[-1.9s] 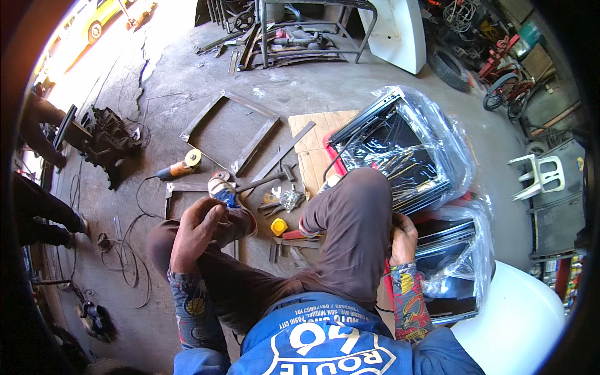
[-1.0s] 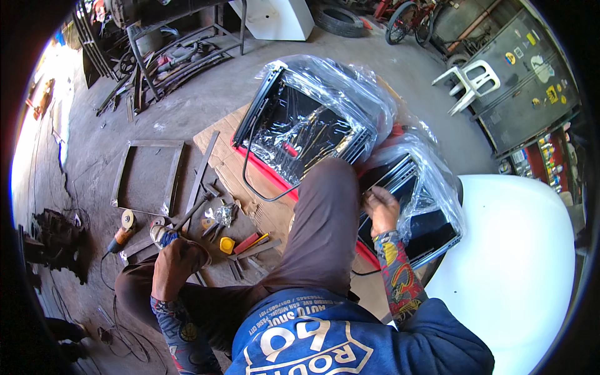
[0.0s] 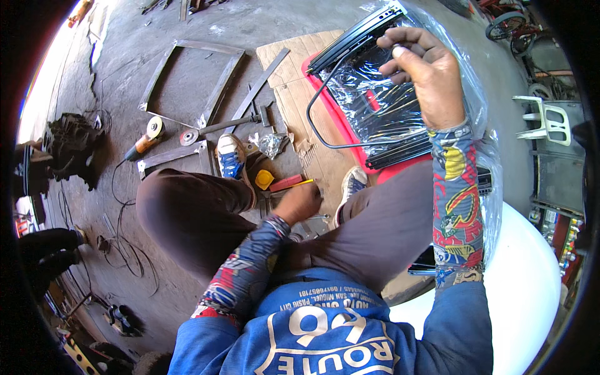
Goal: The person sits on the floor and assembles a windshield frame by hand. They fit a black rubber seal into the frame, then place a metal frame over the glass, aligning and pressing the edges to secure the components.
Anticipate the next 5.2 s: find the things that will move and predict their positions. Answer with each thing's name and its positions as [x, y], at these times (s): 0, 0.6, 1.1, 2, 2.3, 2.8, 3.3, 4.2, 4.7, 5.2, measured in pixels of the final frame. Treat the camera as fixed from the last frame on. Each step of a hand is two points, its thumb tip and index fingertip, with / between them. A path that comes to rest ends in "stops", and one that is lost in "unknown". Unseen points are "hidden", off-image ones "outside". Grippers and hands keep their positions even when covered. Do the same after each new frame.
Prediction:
small silver bolt: [397, 47] [428, 97] [425, 106] hidden hidden hidden hidden hidden hidden hidden
small brass-colored bolt: hidden hidden hidden [320, 154] [271, 154] [337, 183] [403, 183] hidden hidden hidden
left hand: [322, 196]/[314, 195] [302, 193]/[297, 199] [273, 132]/[259, 135] [320, 158]/[320, 157] [273, 160]/[275, 160] [341, 196]/[343, 189] [400, 184]/[404, 181] [359, 169]/[362, 172] [379, 169]/[379, 172] [378, 161]/[382, 169]
right hand: [400, 48]/[389, 36] [427, 96]/[418, 88] [424, 108]/[421, 97] [460, 107]/[461, 105] [469, 135]/[467, 132] [471, 152]/[468, 153] [478, 138]/[480, 142] [465, 129]/[464, 129] [506, 127]/[504, 130] [485, 119]/[483, 122]

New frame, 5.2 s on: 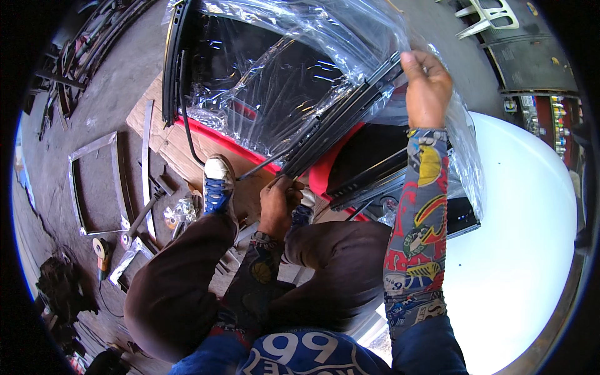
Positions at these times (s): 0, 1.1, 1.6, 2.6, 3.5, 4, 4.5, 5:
small silver bolt: hidden hidden hidden hidden [396, 70] [402, 68] [379, 92] [377, 96]
left hand: [287, 178]/[298, 182] [286, 176]/[295, 179] [286, 177]/[293, 179] [289, 180]/[296, 184] [283, 179]/[289, 181] [272, 190]/[277, 190] [269, 190]/[272, 188] [274, 179]/[279, 182]
right hand: [404, 54]/[403, 58] [405, 52]/[397, 54] [401, 62]/[394, 57] [397, 50]/[393, 57] [400, 58]/[393, 65] [407, 45]/[401, 48] [374, 71]/[379, 76] [371, 76]/[378, 81]

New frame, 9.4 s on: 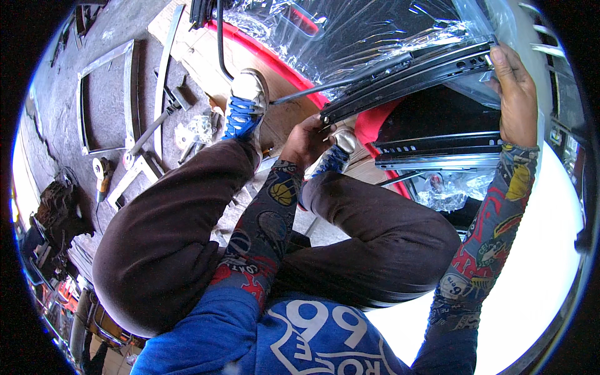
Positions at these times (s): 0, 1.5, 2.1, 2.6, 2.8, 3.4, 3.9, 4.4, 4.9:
small silver bolt: [488, 60] [462, 58] [464, 55] [472, 62] stops
small brass-colored bolt: [325, 128] [316, 120] hidden hidden hidden hidden hidden hidden hidden
left hand: [317, 115]/[328, 113] [322, 120]/[320, 130] [319, 122]/[320, 126] [315, 99]/[315, 104] [317, 94]/[318, 97] [321, 112]/[325, 115] [316, 110]/[326, 113] [313, 100]/[327, 105] [319, 97]/[334, 103]
right hand: [494, 50]/[489, 42] [473, 46]/[474, 43] [475, 49]/[475, 43] [481, 54]/[481, 51] [482, 59]/[484, 58] [483, 58]/[484, 57] stops

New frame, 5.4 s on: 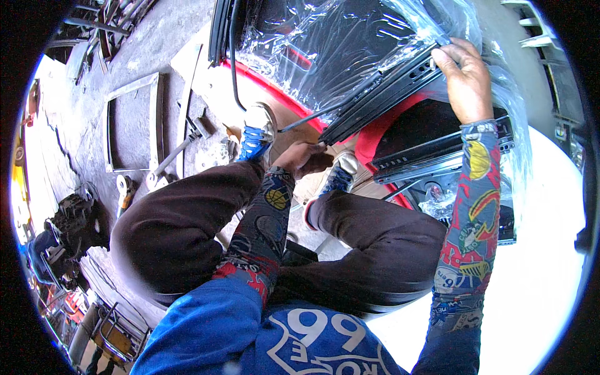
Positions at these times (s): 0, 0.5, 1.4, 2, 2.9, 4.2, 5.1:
small silver bolt: [432, 63] [445, 58] [446, 51] [451, 50] [454, 55] [443, 55] [448, 54]
left hand: [324, 143]/[328, 149] [330, 139]/[330, 152] [332, 137]/[335, 144] [334, 135]/[337, 146] [334, 135]/[336, 148] [299, 132]/[301, 138] [291, 133]/[281, 136]
right hand: [435, 53]/[439, 49] [448, 45]/[449, 47] [450, 39]/[448, 40] [454, 38]/[454, 41] [458, 42]/[454, 44] [447, 41]/[444, 41] [453, 39]/[447, 40]

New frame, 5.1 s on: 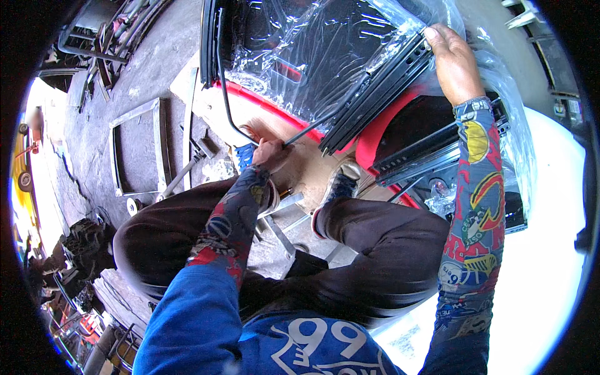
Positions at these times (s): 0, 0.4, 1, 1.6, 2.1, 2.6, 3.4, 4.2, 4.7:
left hand: [292, 146]/[283, 150] [288, 144]/[279, 143] [327, 154]/[324, 164] [327, 157]/[326, 166] [329, 145]/[333, 152] [323, 149]/[330, 151] [322, 153]/[327, 160] [267, 141]/[264, 137] outside/[139, 373]
right hand: [429, 28]/[425, 30] [425, 29]/[421, 31] [424, 28]/[421, 32] [430, 28]/[424, 34] [423, 38]/[423, 44] [420, 40]/[422, 38] [436, 26]/[422, 42] [446, 20]/[443, 24] [370, 9]/[375, 3]

